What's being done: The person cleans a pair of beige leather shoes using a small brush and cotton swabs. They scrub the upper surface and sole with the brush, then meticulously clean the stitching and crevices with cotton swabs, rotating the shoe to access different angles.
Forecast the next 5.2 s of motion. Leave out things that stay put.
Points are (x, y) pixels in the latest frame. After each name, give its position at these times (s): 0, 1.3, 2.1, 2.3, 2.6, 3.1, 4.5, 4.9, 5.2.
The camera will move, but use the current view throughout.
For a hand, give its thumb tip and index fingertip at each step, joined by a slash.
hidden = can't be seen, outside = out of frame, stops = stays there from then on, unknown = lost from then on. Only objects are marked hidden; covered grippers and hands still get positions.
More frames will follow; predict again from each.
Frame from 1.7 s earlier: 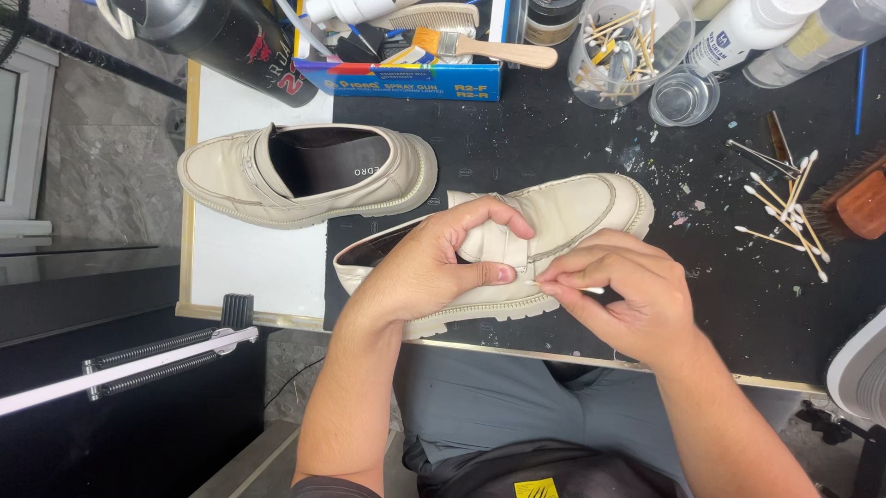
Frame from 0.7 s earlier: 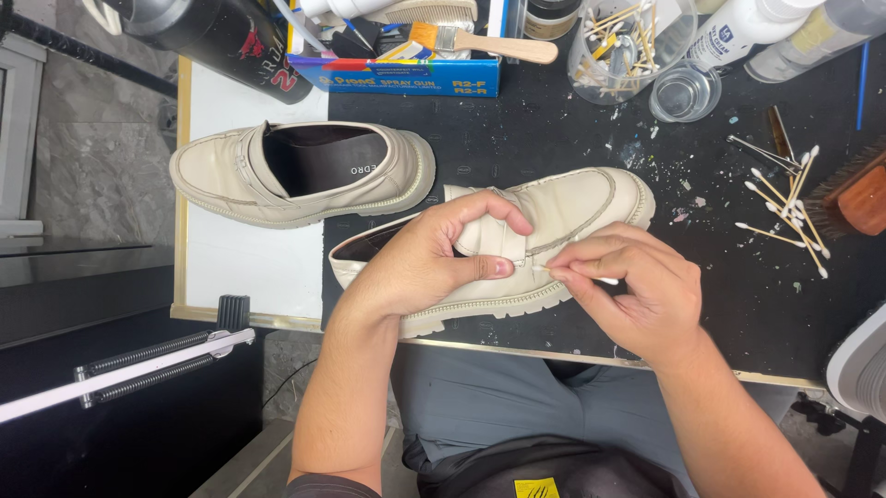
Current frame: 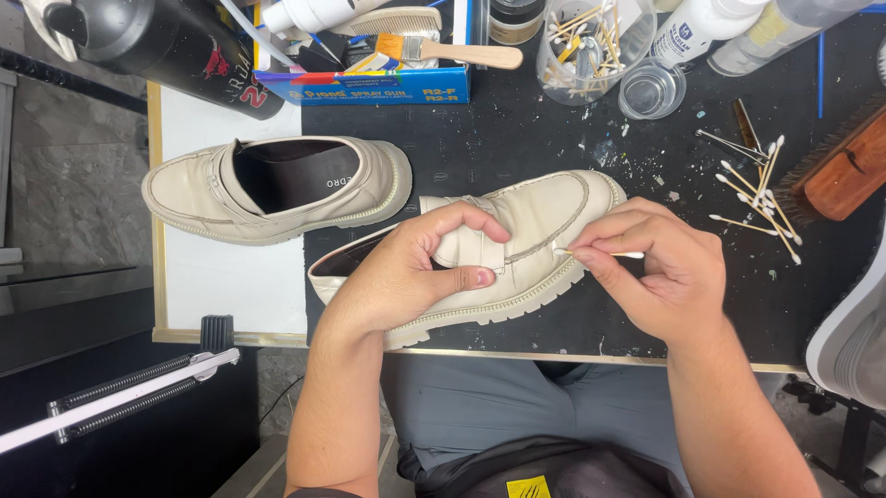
wooden cotton swab: (599, 253) (603, 274) (616, 255) (585, 281) (598, 271) (588, 276) (622, 224) (619, 223) (612, 237)
left hand: (496, 284)/(506, 242) (498, 286)/(507, 242) (497, 283)/(506, 239) (497, 283)/(506, 239) (498, 285)/(506, 242) (499, 283)/(504, 232) (487, 260)/(491, 213) stops
right hand: (579, 250)/(601, 248) (581, 264)/(603, 266) (597, 246)/(618, 247) (572, 273)/(589, 273) (583, 265)/(601, 265) (574, 272)/(592, 273) (610, 225)/(614, 212) (608, 226)/(607, 212) (605, 231)/(603, 217)

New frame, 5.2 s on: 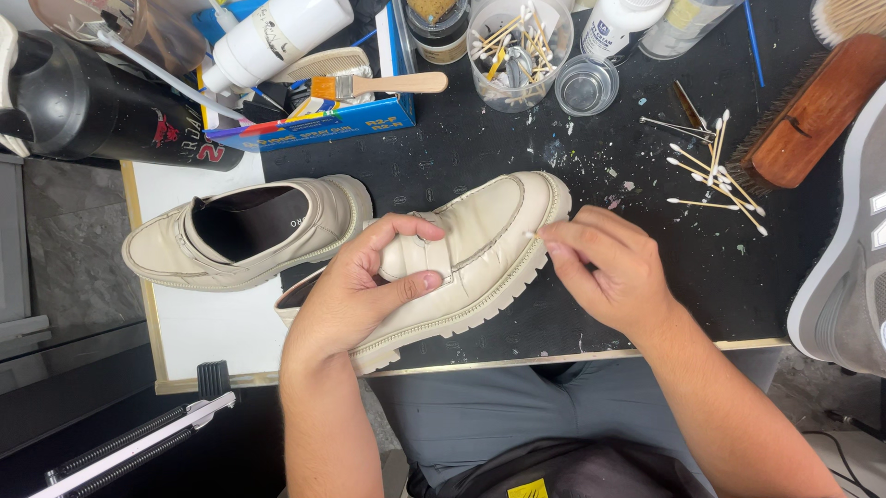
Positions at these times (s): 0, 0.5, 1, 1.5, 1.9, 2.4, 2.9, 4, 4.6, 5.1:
wooden cotton swab: (558, 245) (562, 229) (537, 271) (560, 240) (604, 174) (621, 85) (626, 118) (590, 224) (560, 228) (558, 231)
left hand: (441, 286)/(440, 239) (443, 289)/(442, 242) (441, 289)/(440, 242) (438, 285)/(438, 240) (439, 288)/(438, 242) (424, 232)/(418, 218) (431, 227)/(409, 209) stops
right hand: (552, 239)/(545, 228) (556, 226)/(550, 215) (530, 269)/(525, 258) (556, 240)/(550, 229) (611, 174)/(594, 161) (621, 84)/(632, 78) (628, 121)/(642, 120) (583, 226)/(573, 213) (559, 236)/(555, 220) (556, 236)/(551, 224)

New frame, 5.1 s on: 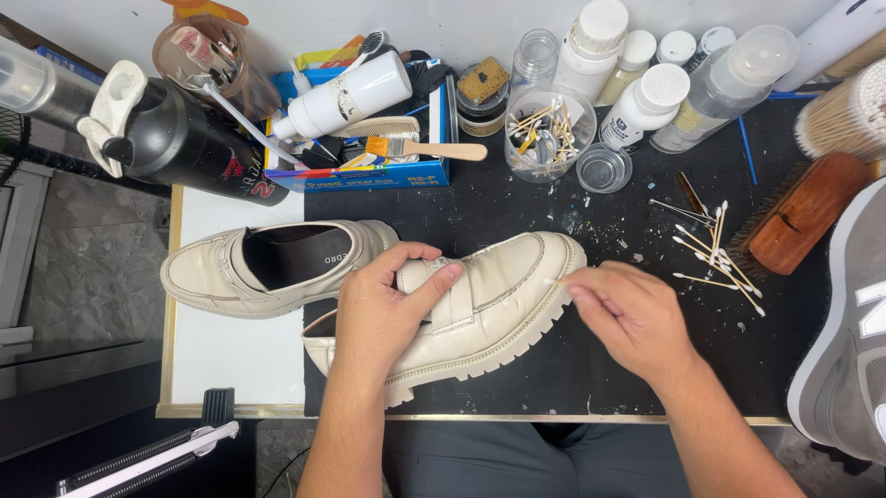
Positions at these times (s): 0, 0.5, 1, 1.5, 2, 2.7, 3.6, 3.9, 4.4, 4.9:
beige leather loafer: (453, 313) (453, 316) (452, 316) (470, 327) (480, 337) (480, 338) (481, 359) (497, 369) (507, 342) (507, 341)
wooden cotton swab: (576, 288) (574, 294) (597, 258) (608, 273) (609, 286) (608, 296) (632, 299) (618, 310) (614, 314) (603, 305)
left hand: (459, 272)/(440, 260) (459, 272)/(439, 261) (461, 272)/(440, 258) (489, 310)/(459, 286) (499, 334)/(471, 308) (497, 331)/(470, 309) (564, 416)/(525, 361) (586, 433)/(574, 378) outside/(586, 409) (494, 336)/(484, 305)
right hand: (573, 292)/(570, 281) (575, 291)/(573, 278) (590, 261)/(586, 249) (603, 278)/(598, 267) (600, 288)/(595, 281) (599, 294)/(597, 291) (632, 293)/(629, 290) (618, 308)/(616, 307) (613, 312)/(610, 311) (601, 305)/(599, 301)

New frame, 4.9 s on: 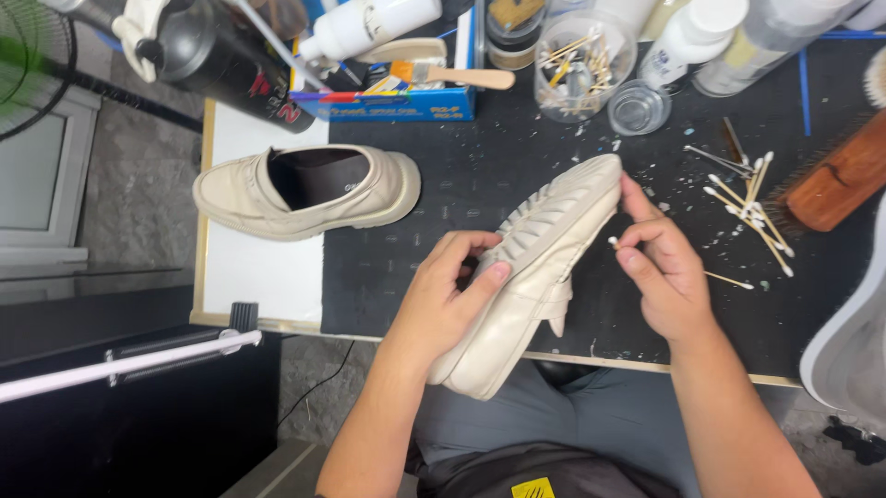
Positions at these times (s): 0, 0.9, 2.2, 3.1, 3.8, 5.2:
beige leather loafer: (522, 277) (506, 263) (538, 280) (533, 285) (500, 271) (504, 264)
wooden cotton swab: (624, 250) (632, 245) (692, 267) (691, 202) (634, 283) (622, 293)
left hand: (510, 266)/(502, 239) (490, 263)/(491, 225) (496, 291)/(462, 257) (543, 335)/(565, 274) (533, 290)/(538, 226) (537, 290)/(542, 224)
right hand: (622, 251)/(621, 247) (631, 245)/(632, 238) (703, 267)/(686, 275) (702, 210)/(698, 204) (625, 278)/(632, 271) (620, 282)/(624, 273)

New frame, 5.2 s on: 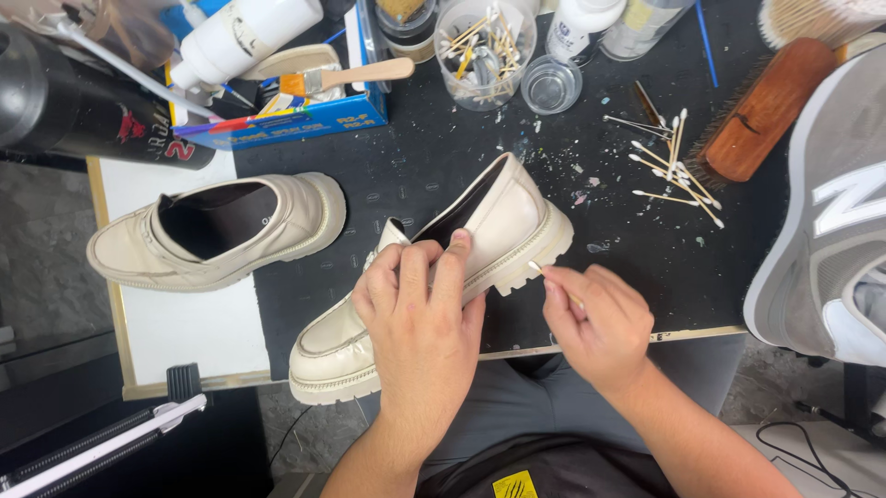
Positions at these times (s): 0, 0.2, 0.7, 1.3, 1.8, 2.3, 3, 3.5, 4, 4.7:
beige leather loafer: (432, 282) (432, 285) (437, 309) (448, 337) (476, 288) (499, 263) (425, 300) (403, 297) (398, 289) (400, 271)
wooden cotton swab: (558, 285) (593, 210) hidden hidden hidden hidden hidden hidden hidden hidden
wooden cotton swab: (666, 198) (666, 198) (666, 198) (666, 198) (658, 223) (676, 229) (561, 198) (576, 105) (573, 170) (562, 226)
left hand: (474, 300)/(460, 235) (476, 300)/(460, 234) (488, 334)/(469, 286) (509, 368)/(506, 328) (501, 344)/(519, 321) (536, 317)/(551, 315) (480, 333)/(511, 255) (498, 345)/(474, 236) (498, 298)/(462, 227) (503, 284)/(467, 212)
right hand: (555, 273)/(556, 265) (591, 204)/(590, 193) (627, 130)/(627, 115) (658, 222)/(669, 202) (660, 216)/(670, 212) (663, 228)/(655, 229) (564, 193)/(562, 182) (568, 98)/(571, 97) (581, 166)/(573, 166) (558, 231)/(558, 220)

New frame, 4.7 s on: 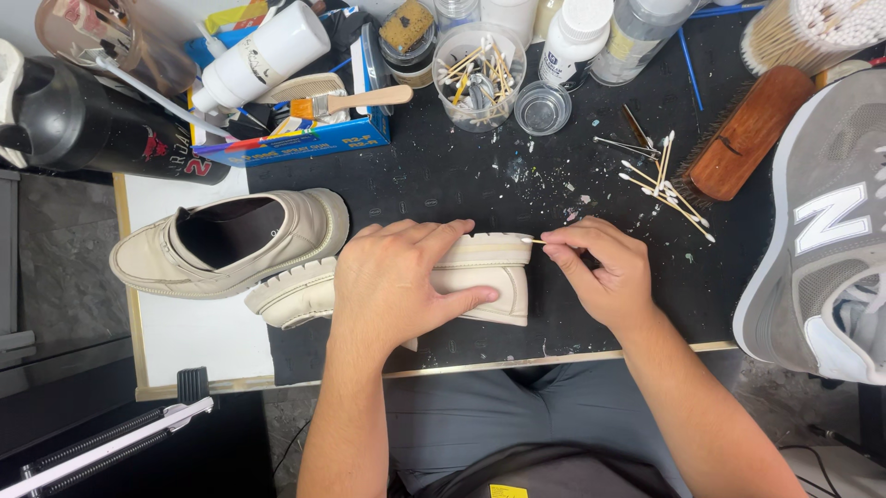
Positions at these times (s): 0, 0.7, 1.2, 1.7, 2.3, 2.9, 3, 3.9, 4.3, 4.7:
wooden cotton swab: (551, 243) (542, 243) (549, 245) (546, 244) (589, 177) (572, 141) (568, 190) (542, 236) stops
right hand: (553, 247)/(552, 236) (541, 245)/(536, 231) (546, 244)/(542, 233) (543, 243)/(541, 230) (584, 178)/(587, 171) (567, 145)/(563, 142) (570, 186)/(560, 185) (536, 236)/(548, 238) stops

